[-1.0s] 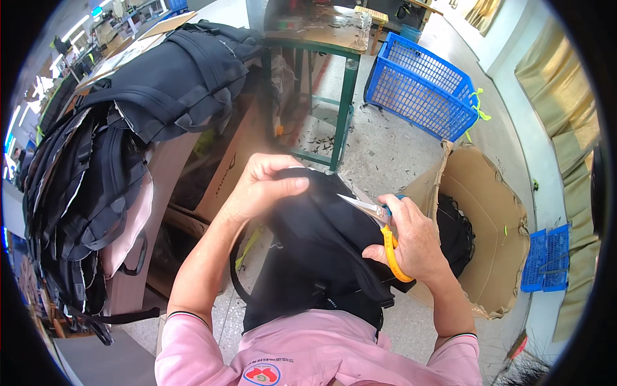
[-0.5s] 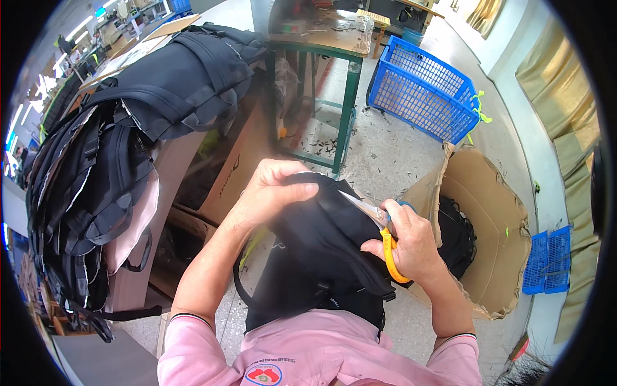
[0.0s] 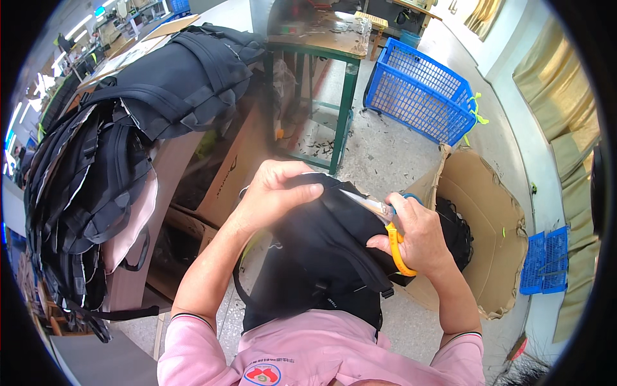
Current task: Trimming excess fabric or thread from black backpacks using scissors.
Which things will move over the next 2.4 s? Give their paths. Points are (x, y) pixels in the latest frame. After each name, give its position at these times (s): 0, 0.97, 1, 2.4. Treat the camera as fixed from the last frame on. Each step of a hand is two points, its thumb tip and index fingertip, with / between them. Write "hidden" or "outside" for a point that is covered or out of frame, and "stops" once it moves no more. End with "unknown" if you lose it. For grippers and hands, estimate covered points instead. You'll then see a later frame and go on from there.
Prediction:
black backpack panel with straps: (330, 237) (341, 238) (342, 239) (475, 225)
yellow-handled scissors: (389, 217) (407, 214) (408, 215) hidden
left hand: (324, 191)/(323, 188) (338, 203)/(335, 195) (337, 204)/(334, 195) (230, 70)/(230, 64)
right hand: (367, 246)/(390, 202) (393, 240)/(409, 203) (393, 239)/(409, 204) unknown

